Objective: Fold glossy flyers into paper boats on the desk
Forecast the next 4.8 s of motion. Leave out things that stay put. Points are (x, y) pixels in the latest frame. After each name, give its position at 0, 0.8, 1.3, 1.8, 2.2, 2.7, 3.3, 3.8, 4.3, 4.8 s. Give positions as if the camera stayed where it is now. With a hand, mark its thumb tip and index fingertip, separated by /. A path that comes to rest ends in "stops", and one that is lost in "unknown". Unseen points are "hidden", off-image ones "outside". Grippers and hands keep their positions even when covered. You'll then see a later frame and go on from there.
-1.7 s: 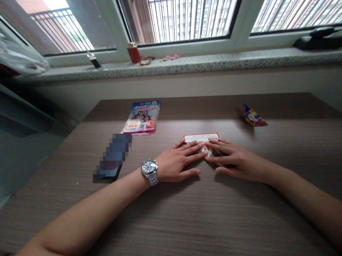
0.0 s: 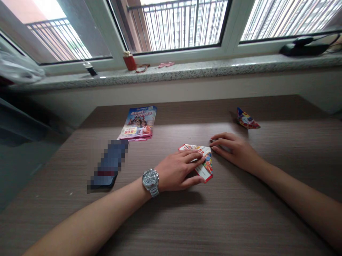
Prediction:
right hand: (215, 149)/(210, 147) (212, 155)/(215, 156) (213, 170)/(217, 172) (216, 179)/(219, 179) (215, 151)/(218, 153) (214, 154)/(217, 155) (214, 149)/(218, 152) (211, 160)/(217, 161) (214, 177)/(219, 175) (213, 161)/(204, 152)

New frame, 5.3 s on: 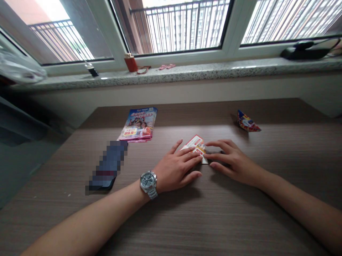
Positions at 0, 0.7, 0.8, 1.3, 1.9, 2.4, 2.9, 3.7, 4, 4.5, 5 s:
partly folded glossy flyer: (196, 151) (200, 154) (201, 154) (201, 155) stops
left hand: (202, 175)/(205, 160) (202, 181)/(208, 164) (202, 180)/(209, 164) (199, 164)/(202, 158) (194, 159)/(194, 145) (194, 158)/(194, 144) (194, 159)/(194, 143) (193, 158)/(193, 144) (194, 159)/(193, 147) stops
right hand: (213, 165)/(204, 158) (213, 156)/(207, 148) (212, 156)/(206, 145) (209, 158)/(205, 144) stops

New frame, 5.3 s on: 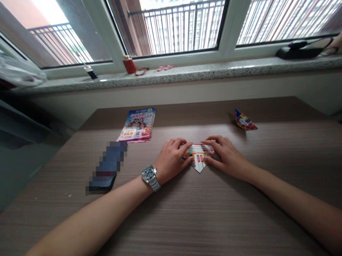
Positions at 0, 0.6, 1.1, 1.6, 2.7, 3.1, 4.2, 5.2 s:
left hand: (193, 158)/(194, 144) (192, 158)/(192, 151) (192, 158)/(196, 143) (195, 160)/(193, 156) (195, 163)/(197, 155) (194, 163)/(198, 156) (195, 162)/(198, 154) (195, 165)/(197, 154)
right hand: (206, 158)/(202, 144) (205, 158)/(202, 145) (206, 159)/(201, 146) (206, 163)/(199, 159) (209, 166)/(197, 157) (208, 165)/(197, 152) stops

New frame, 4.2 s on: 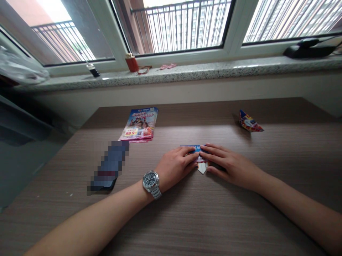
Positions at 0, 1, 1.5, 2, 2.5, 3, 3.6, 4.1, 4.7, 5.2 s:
left hand: (198, 164)/(201, 155) (198, 167)/(200, 155) (202, 176)/(201, 163) (204, 177)/(208, 162) (203, 176)/(208, 158) (198, 168)/(205, 154) (201, 173)/(210, 160) (203, 186)/(216, 171) (204, 187)/(216, 175) (205, 192)/(217, 176)
right hand: (209, 168)/(199, 154) (210, 168)/(201, 155) (211, 165)/(202, 152) (212, 163)/(202, 149) (213, 164)/(203, 149) (214, 163)/(203, 151) (213, 155)/(205, 150) (214, 157)/(205, 151) (215, 157)/(204, 152) (216, 158)/(207, 153)

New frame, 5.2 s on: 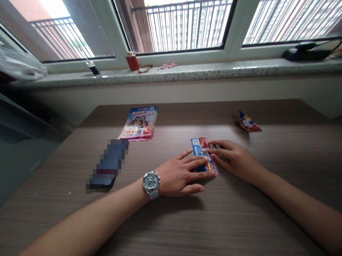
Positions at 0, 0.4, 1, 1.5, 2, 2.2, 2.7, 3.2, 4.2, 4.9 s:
partly folded glossy flyer: (206, 156) (206, 156) (206, 156) (206, 156) (205, 156) (205, 156) (205, 156) (205, 156) (194, 146) (195, 149)
left hand: (204, 190)/(216, 174) (206, 193)/(217, 177) (206, 193)/(217, 176) (206, 193)/(217, 176) (206, 192)/(217, 177) (206, 192)/(217, 176) (205, 191)/(217, 176) (205, 191)/(217, 177) (197, 164)/(198, 147) (198, 167)/(199, 151)
right hand: (215, 157)/(207, 152) (209, 156)/(206, 155) (204, 149)/(203, 150) (201, 136)/(202, 140) (203, 142)/(204, 143) (204, 147)/(204, 147) (200, 138)/(202, 141) (203, 139)/(202, 141) (212, 165)/(201, 154) (211, 164)/(202, 155)

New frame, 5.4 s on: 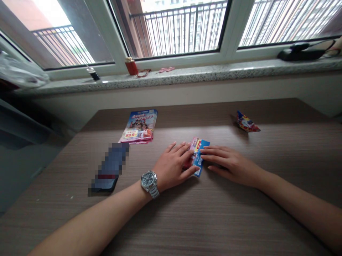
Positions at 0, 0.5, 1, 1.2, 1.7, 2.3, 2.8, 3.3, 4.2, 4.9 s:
partly folded glossy flyer: (196, 156) (194, 158) (194, 158) (195, 159) (195, 160) (198, 157) (202, 159) (202, 158) (201, 164) (201, 165)
left hand: (199, 170)/(196, 153) (197, 174)/(197, 154) (195, 169)/(197, 157) (196, 171)/(199, 157) (196, 171)/(199, 158) (196, 174)/(203, 157) (193, 163)/(197, 157) (190, 156)/(193, 152) (196, 166)/(197, 158) (198, 170)/(200, 163)
right hand: (212, 168)/(200, 159) (211, 165)/(201, 157) (212, 165)/(201, 157) (212, 165)/(201, 158) (212, 165)/(203, 158) (214, 162)/(206, 159) (218, 169)/(210, 159) (216, 155)/(211, 153) (210, 167)/(204, 160) (209, 163)/(206, 161)

